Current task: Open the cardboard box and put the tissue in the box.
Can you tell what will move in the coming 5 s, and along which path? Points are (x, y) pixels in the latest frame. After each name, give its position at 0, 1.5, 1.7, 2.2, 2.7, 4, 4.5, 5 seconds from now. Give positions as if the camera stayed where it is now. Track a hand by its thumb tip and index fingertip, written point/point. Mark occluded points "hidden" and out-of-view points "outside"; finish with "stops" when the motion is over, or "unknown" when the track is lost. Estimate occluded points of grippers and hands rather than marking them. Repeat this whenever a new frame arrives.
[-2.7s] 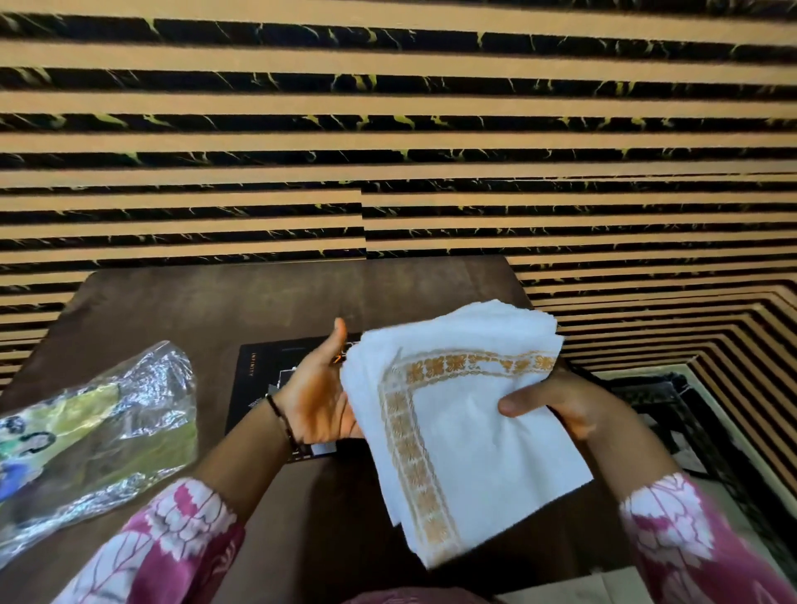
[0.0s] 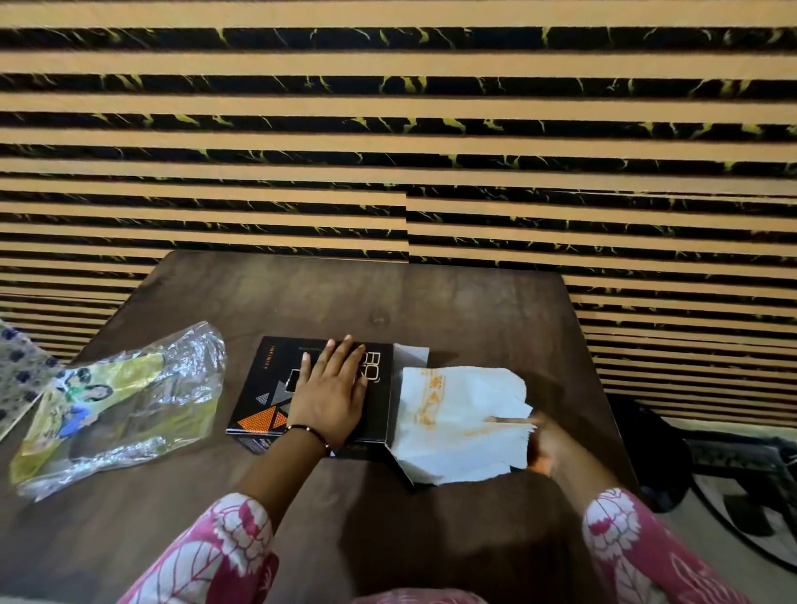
stack of white tissues: (458, 421) (431, 424) (434, 421) (437, 404) (424, 417) (400, 409) hidden hidden
left hand: (364, 375)/(360, 342) (362, 394)/(362, 355) stops
right hand: (498, 417)/(490, 413) (445, 425)/(442, 395) (447, 415)/(457, 396) (396, 459)/(387, 457) (444, 432)/(454, 397) (392, 439)/(390, 437) (374, 443)/(362, 439) (399, 444)/(418, 430)

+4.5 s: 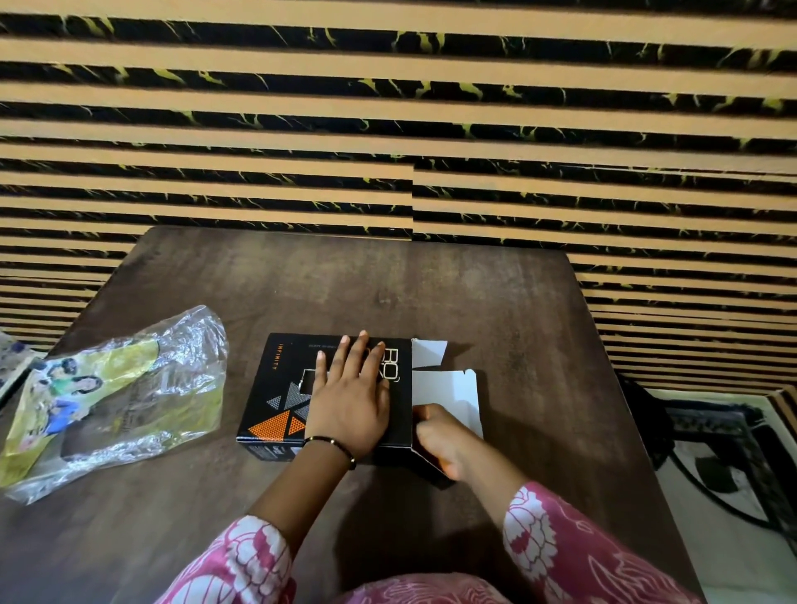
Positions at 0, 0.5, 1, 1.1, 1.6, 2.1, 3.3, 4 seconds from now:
black cardboard box with orange triangles: (327, 396) (328, 395) (328, 395) (328, 395) (327, 395) (331, 397) (325, 396) (350, 372)
left hand: (384, 381)/(379, 339) (388, 377)/(379, 336) (419, 412)/(405, 343) (418, 412)/(405, 344) (421, 409)/(422, 356) (423, 408)/(424, 356) (404, 372)/(406, 335) (290, 353)/(291, 340)
right hand: (396, 429)/(384, 426) (420, 429)/(438, 414) (456, 384)/(455, 355) (453, 376)/(449, 335) (457, 408)/(429, 385) (430, 394)/(432, 381) (400, 405)/(409, 369) (397, 386)/(414, 356)

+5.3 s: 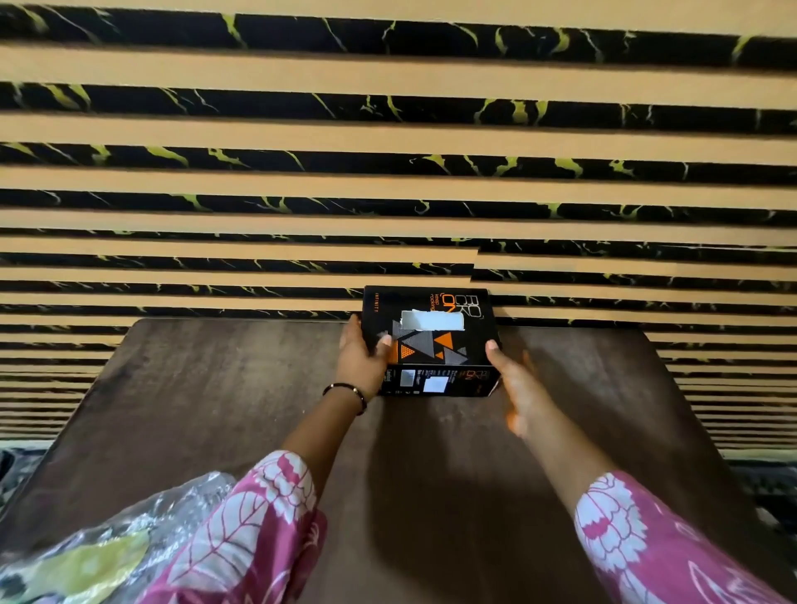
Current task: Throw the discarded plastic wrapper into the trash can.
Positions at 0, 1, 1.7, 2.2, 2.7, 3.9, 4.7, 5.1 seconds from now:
clear and yellow plastic wrapper: (112, 548) (112, 548) (209, 562) outside outside outside outside outside
left hand: (392, 334)/(369, 317) outside outside outside outside unknown
right hand: (484, 343)/(514, 344) outside outside outside outside unknown

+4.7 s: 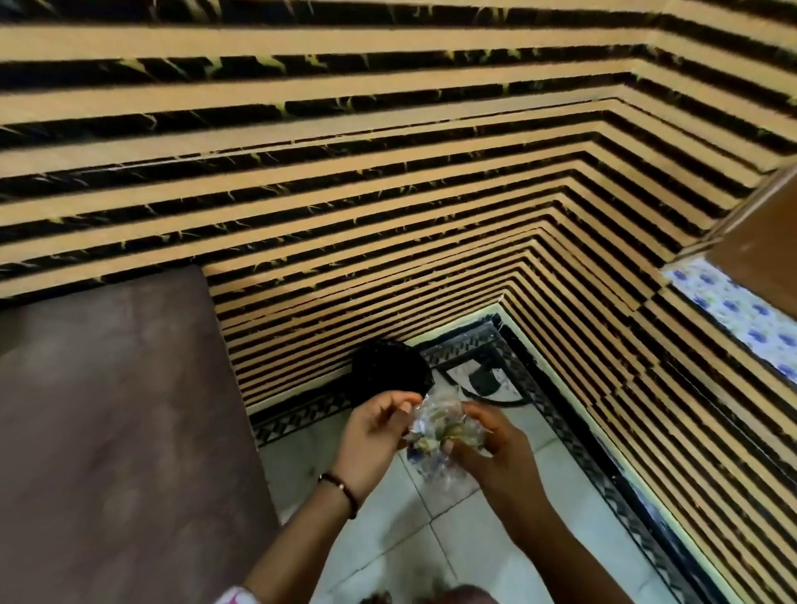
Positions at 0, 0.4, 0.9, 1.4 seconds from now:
clear and yellow plastic wrapper: (442, 433) (442, 343) (425, 341) (384, 376)
left hand: (407, 408)/(425, 403) (405, 365)/(402, 358) (396, 386)/(386, 375) (382, 410)/(369, 393)
right hand: (444, 447)/(446, 413) (441, 354)/(443, 329) (421, 346)/(423, 341) (394, 386)/(389, 371)

